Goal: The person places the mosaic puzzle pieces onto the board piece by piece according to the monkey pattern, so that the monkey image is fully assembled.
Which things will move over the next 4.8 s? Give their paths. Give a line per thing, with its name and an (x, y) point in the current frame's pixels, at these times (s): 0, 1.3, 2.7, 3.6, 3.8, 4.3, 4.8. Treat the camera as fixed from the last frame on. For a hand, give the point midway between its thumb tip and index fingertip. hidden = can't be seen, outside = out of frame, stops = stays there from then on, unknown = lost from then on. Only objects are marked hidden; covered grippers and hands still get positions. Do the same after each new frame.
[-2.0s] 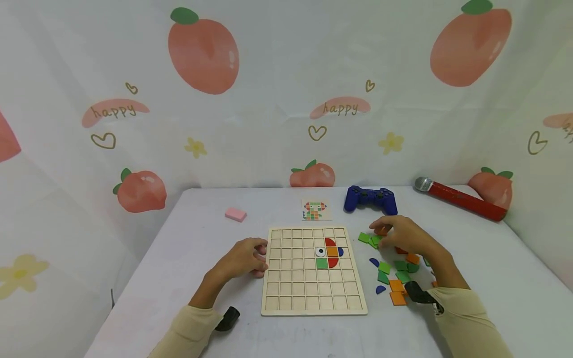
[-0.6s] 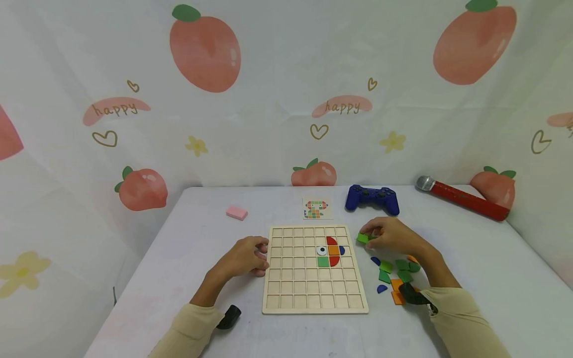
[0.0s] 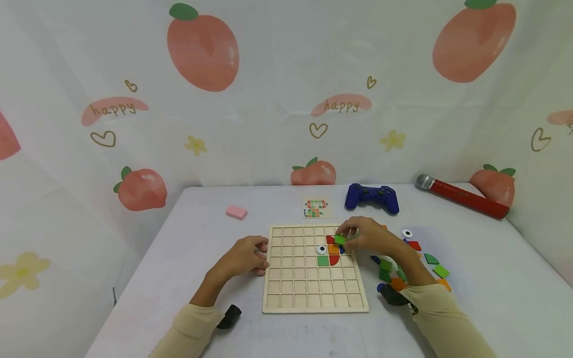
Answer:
light green square tile: (340, 240) (321, 239) stops
light green square tile: hidden hidden (365, 235) (363, 234) (358, 232) (339, 231) (321, 237)
right hand: (338, 243) (319, 238) (363, 238) (361, 237) (356, 234) (338, 233) (318, 239)

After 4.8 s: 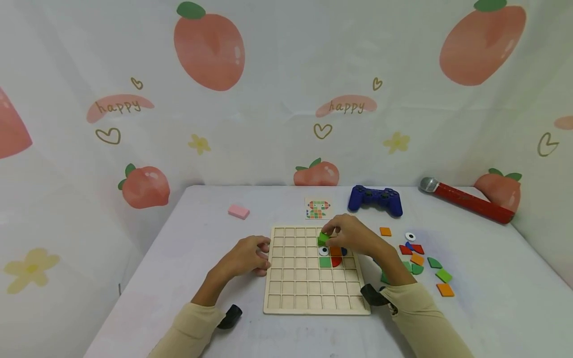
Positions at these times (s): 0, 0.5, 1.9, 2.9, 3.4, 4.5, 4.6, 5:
light green square tile: (323, 238) (315, 240) stops
light green square tile: (380, 243) (380, 243) (380, 243) (380, 243) (380, 243) (332, 239) (326, 239) (307, 240)
right hand: (321, 240) (311, 242) (324, 240) (375, 246) (379, 247) (329, 242) (323, 242) (304, 244)

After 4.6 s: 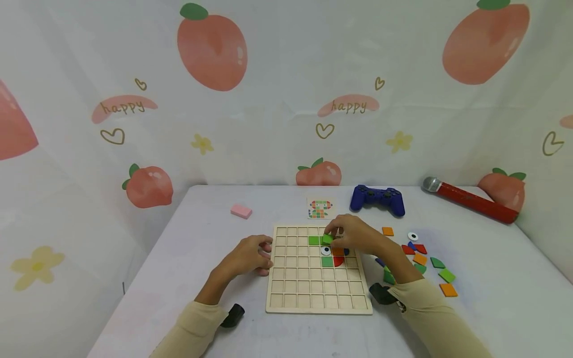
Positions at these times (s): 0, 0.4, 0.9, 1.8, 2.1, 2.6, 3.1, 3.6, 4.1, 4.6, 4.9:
light green square tile: (328, 239) (309, 240) (303, 239) stops
right hand: (325, 242) (306, 243) (300, 243) (320, 242) (345, 243) (384, 248) (396, 250) (403, 250) (399, 252) stops

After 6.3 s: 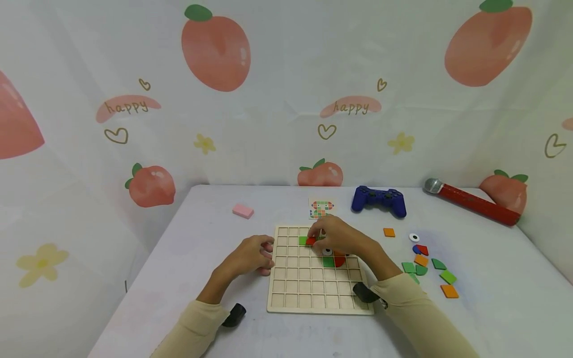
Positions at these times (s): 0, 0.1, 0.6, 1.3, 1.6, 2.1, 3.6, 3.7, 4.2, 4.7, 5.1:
red quarter-circle tile: (311, 242) (305, 242) (293, 239) stops
orange square tile: (389, 232) (389, 232) (389, 232) (389, 232) (389, 232) (389, 232) (388, 232) (388, 233) (388, 234) (387, 236) (375, 237)
right hand: (308, 245) (303, 245) (291, 242) (288, 245) (288, 245) (303, 241) (384, 236) (386, 237) (388, 239) (386, 240) (373, 240)

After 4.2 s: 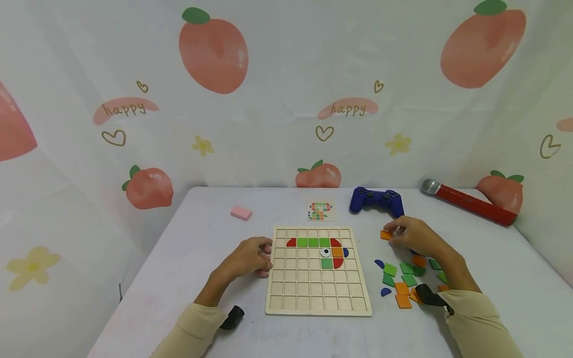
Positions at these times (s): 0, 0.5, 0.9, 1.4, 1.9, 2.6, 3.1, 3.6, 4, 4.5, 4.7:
orange square tile: (386, 235) (385, 237) (373, 238) (344, 242) (310, 248) (291, 252) stops
right hand: (386, 239) (384, 241) (371, 241) (343, 244) (308, 251) (289, 255) (288, 254) (304, 254) (334, 253) (360, 258) (365, 260)

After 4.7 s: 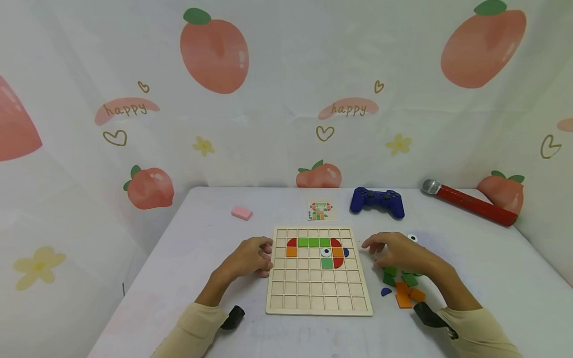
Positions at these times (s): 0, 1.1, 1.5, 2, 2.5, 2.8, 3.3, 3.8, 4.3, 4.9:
blue semicircle tile: hidden (380, 259) (378, 257) (374, 254) (351, 250) (330, 249) (301, 252) (283, 251) stops
right hand: (365, 260) (374, 260) (375, 261) (372, 259) (348, 253) (327, 253) (298, 256) (280, 257) stops

